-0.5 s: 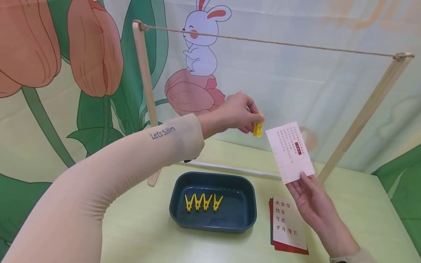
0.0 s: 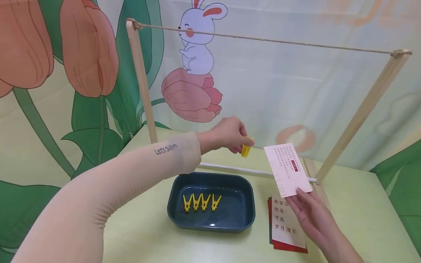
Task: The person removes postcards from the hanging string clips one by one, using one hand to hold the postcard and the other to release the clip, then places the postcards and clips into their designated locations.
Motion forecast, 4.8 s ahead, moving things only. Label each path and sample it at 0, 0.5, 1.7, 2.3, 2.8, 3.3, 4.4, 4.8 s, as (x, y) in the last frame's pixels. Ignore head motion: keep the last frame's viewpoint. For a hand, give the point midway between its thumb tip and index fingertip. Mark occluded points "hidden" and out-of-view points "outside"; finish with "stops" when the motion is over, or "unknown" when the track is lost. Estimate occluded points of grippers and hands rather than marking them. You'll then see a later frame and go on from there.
white postcard with red label: (287, 169) (287, 189) (289, 216) (290, 221) (289, 222) stops
yellow clothespin: (246, 149) (239, 169) (228, 201) stops
left hand: (240, 143) (235, 162) (225, 190) (223, 192) (222, 190) (219, 188) (210, 187) (210, 187)
right hand: (283, 177) (282, 194) (289, 217) (287, 223) (286, 225) (288, 229) (289, 231) (288, 237)

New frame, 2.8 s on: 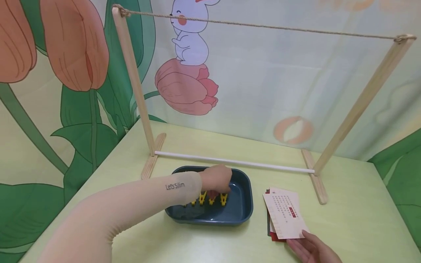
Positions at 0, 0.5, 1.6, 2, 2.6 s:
left hand: (219, 184) (216, 182) (207, 182) (207, 181) (203, 178)
right hand: (284, 217) (285, 221) (286, 223) (285, 229) unknown

